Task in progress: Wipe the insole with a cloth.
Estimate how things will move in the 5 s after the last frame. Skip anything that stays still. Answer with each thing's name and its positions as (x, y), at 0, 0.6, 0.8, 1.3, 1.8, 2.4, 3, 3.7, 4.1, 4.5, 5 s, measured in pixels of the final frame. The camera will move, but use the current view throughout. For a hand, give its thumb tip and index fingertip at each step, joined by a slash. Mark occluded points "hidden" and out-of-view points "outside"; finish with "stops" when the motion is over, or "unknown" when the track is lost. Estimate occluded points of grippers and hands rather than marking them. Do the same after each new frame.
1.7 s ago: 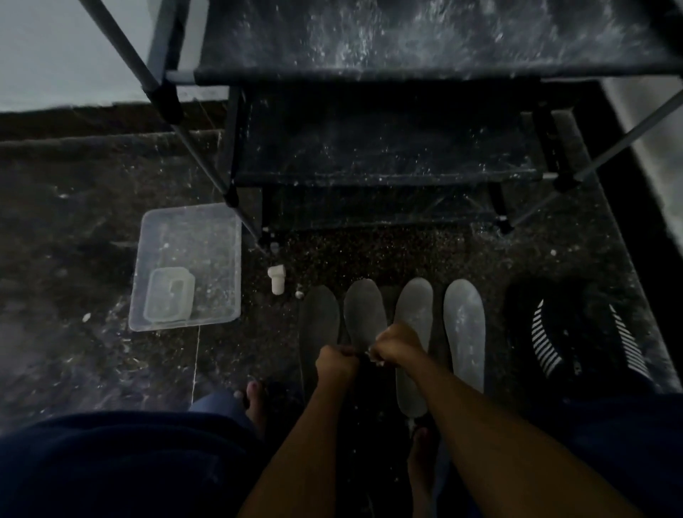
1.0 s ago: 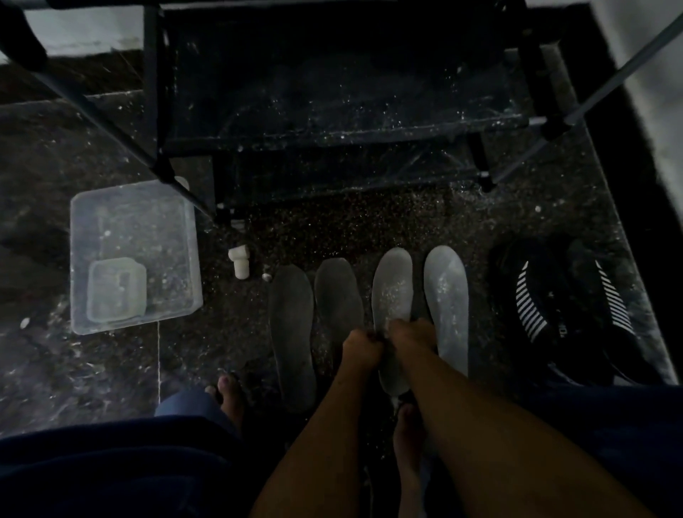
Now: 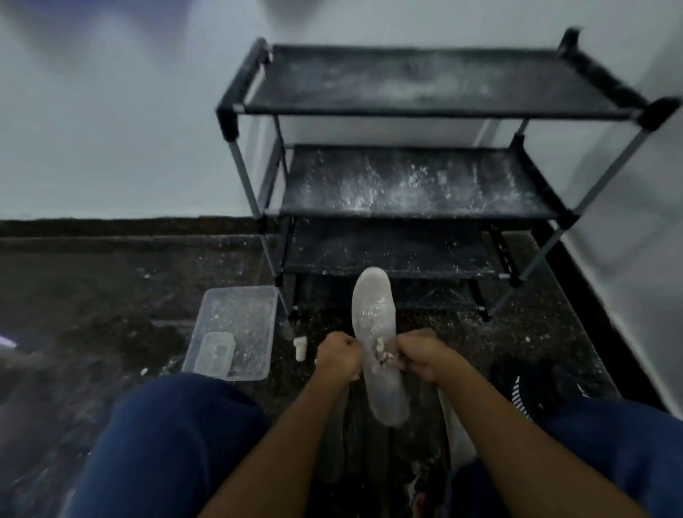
gray insole: (379, 344) (399, 354) (405, 350) (432, 360) (451, 375) (453, 380) (436, 382) (435, 383) (437, 380) (433, 387) (439, 371)
small crumpled off-white cloth: (382, 350) (410, 356) (417, 355) (496, 270) (444, 297) (446, 260) (419, 279) (424, 265) (452, 257) (425, 269) (416, 289)
left hand: (356, 343)/(362, 354) (338, 267)/(389, 290) (335, 252)/(402, 278) (387, 253)/(456, 284) (403, 261)/(480, 284) (410, 260)/(484, 293) (398, 254)/(479, 291) (397, 256)/(478, 285) (387, 253)/(490, 294) (385, 251)/(472, 285) (364, 247)/(466, 287)
right hand: (386, 357)/(383, 351) (411, 351)/(403, 348) (415, 347)/(405, 347) (494, 273)/(494, 243) (447, 273)/(453, 256) (456, 270)/(445, 257) (426, 290)/(417, 284) (431, 289)/(423, 276) (458, 277)/(447, 269) (429, 277)/(419, 269) (418, 275)/(410, 286)

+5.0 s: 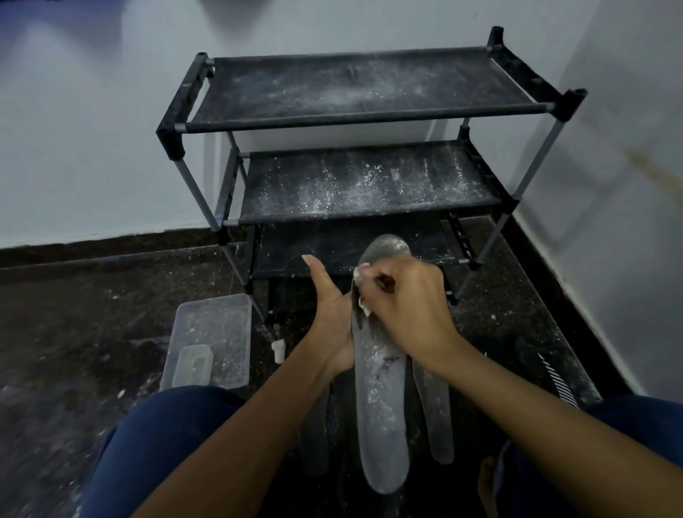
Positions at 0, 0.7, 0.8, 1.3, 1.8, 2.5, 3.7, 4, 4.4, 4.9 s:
gray insole: (380, 361) (369, 344) (370, 337) (375, 332) (378, 334) (377, 342) (379, 347) (374, 344) (372, 341) (373, 320)
small crumpled off-white cloth: (362, 286) (343, 352) (347, 342) (355, 296) (374, 274) (390, 258) (407, 229) (394, 278) (390, 291) (394, 266)
left hand: (311, 252)/(407, 280) (326, 257)/(386, 271) (328, 256)/(387, 273) (334, 253)/(391, 274) (340, 256)/(399, 273) (350, 254)/(410, 282) (360, 256)/(419, 284) (350, 255)/(409, 288) (350, 253)/(410, 285) (359, 251)/(416, 274)
right hand: (362, 273)/(357, 284) (344, 330)/(336, 332) (349, 320)/(341, 321) (360, 301)/(351, 303) (377, 280)/(369, 277) (395, 266)/(388, 265) (415, 241)/(404, 232) (397, 281)/(391, 277) (395, 290)/(390, 288) (397, 282)/(390, 276)

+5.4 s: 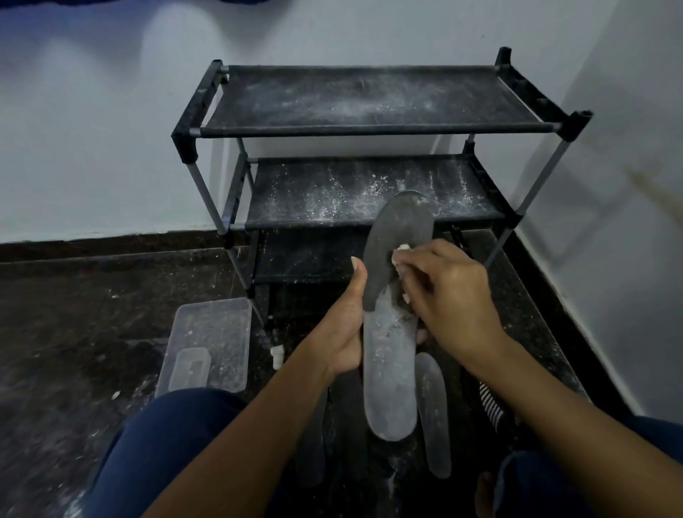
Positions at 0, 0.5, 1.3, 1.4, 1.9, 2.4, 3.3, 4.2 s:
gray insole: (390, 314) (385, 313) (381, 316) (379, 309) (384, 315) (381, 312) (387, 287) (385, 269)
small crumpled off-white cloth: (401, 254) (385, 276) (382, 285) (368, 313) (376, 306) (367, 318) (373, 294) (362, 284)
left hand: (358, 257)/(419, 285) (362, 262)/(408, 281) (351, 261)/(405, 279) (341, 261)/(399, 276) (352, 263)/(403, 282) (348, 259)/(403, 283) (349, 257)/(406, 277) (350, 251)/(404, 269)
right hand: (404, 270)/(396, 257) (398, 288)/(383, 280) (397, 306)/(381, 298) (376, 328)/(366, 328) (382, 321)/(372, 312) (374, 330)/(361, 323) (385, 311)/(369, 301) (368, 291)/(359, 287)

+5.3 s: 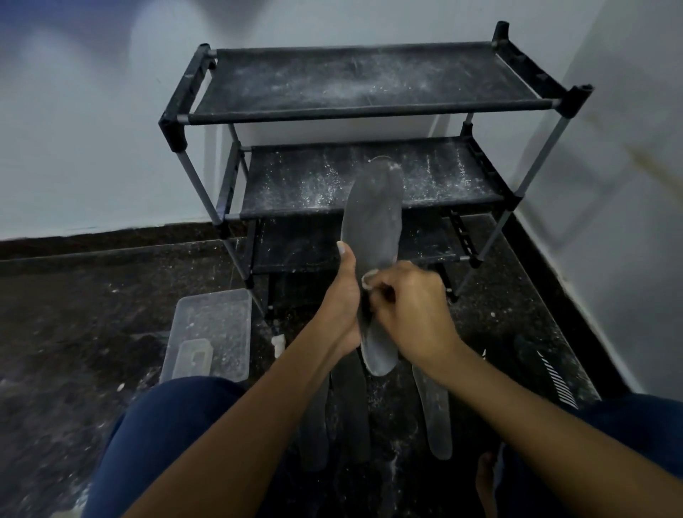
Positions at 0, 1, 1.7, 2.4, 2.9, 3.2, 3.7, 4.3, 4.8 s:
gray insole: (375, 263) (370, 260) (369, 238) (363, 245) (348, 237) (361, 236) (344, 227) (347, 222) (352, 219)
small crumpled off-white cloth: (369, 279) (371, 293) (368, 285) (361, 301) (356, 328) (371, 276) (368, 296) (358, 323) (346, 327)
left hand: (341, 240)/(395, 262) (337, 240)/(391, 266) (335, 235)/(395, 259) (328, 236)/(387, 257) (317, 231)/(368, 238) (334, 236)/(392, 266) (309, 233)/(373, 244) (312, 233)/(375, 245) (317, 234)/(381, 241)
right hand: (376, 290)/(363, 284) (375, 296)/(369, 298) (371, 294)/(363, 292) (365, 305)/(356, 302) (359, 331)/(350, 326) (378, 291)/(368, 279) (374, 303)/(364, 302) (361, 319)/(351, 312) (348, 321)/(336, 312)

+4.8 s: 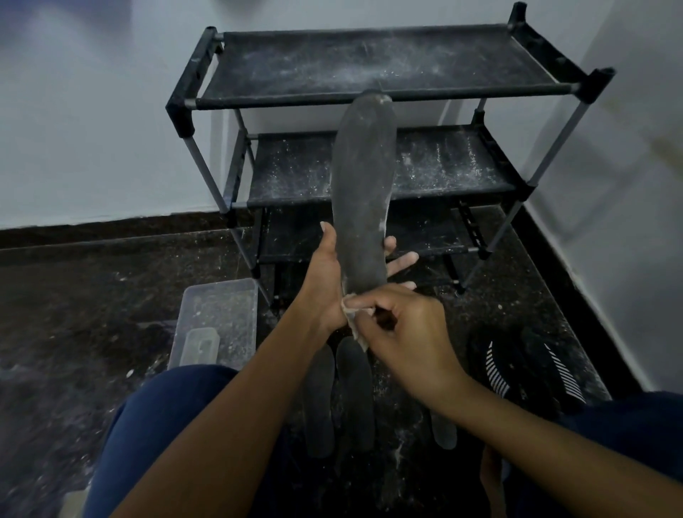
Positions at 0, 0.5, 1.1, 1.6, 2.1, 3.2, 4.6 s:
gray insole: (362, 207) (366, 214) (362, 217) (385, 231) (394, 244) (359, 220) (381, 254)
small crumpled off-white cloth: (355, 316) (361, 307) (363, 273) (390, 240) (422, 229) (375, 277) (387, 310)
left hand: (325, 222)/(392, 230) (330, 225)/(395, 240) (330, 222)/(395, 243) (367, 238)/(408, 254) (371, 238)/(410, 259) (336, 232)/(389, 249) (336, 234)/(383, 247)
right hand: (357, 310)/(345, 301) (362, 293)/(354, 287) (370, 277)/(359, 269) (399, 254)/(388, 249) (425, 226)/(419, 224) (379, 282)/(372, 274) (374, 298)/(375, 292)

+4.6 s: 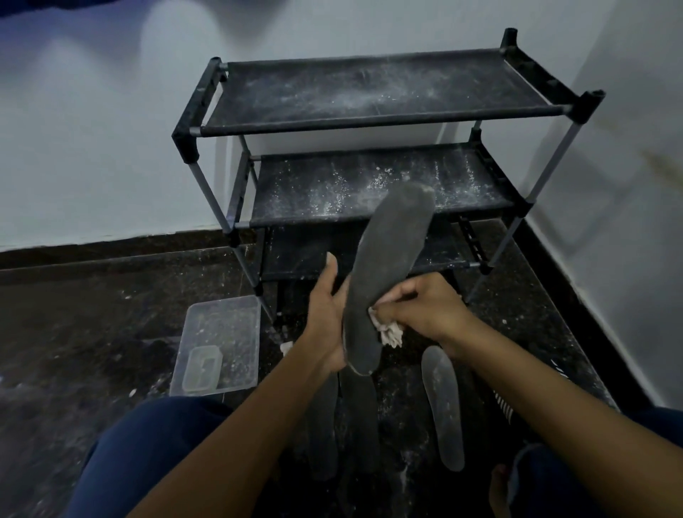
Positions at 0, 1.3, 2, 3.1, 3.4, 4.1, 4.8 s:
gray insole: (381, 273) (377, 364) (369, 361) (393, 401) stops
gray insole: (444, 406) (444, 406) (444, 406) (444, 406) (440, 398) (438, 393) (376, 279)
small crumpled off-white cloth: (387, 329) (394, 255) (404, 394) (421, 426) (447, 426) (439, 421) (404, 316)
left hand: (336, 254)/(383, 265) (367, 266)/(422, 306) (327, 292)/(374, 309) (401, 410)/(403, 427) (421, 389)/(420, 413) (412, 368)/(419, 401) (323, 255)/(350, 269)
right hand: (375, 317)/(375, 312) (401, 253)/(394, 244) (397, 383)/(383, 381) (418, 419)/(416, 415) (450, 418)/(463, 415) (440, 422)/(439, 418) (401, 308)/(393, 298)

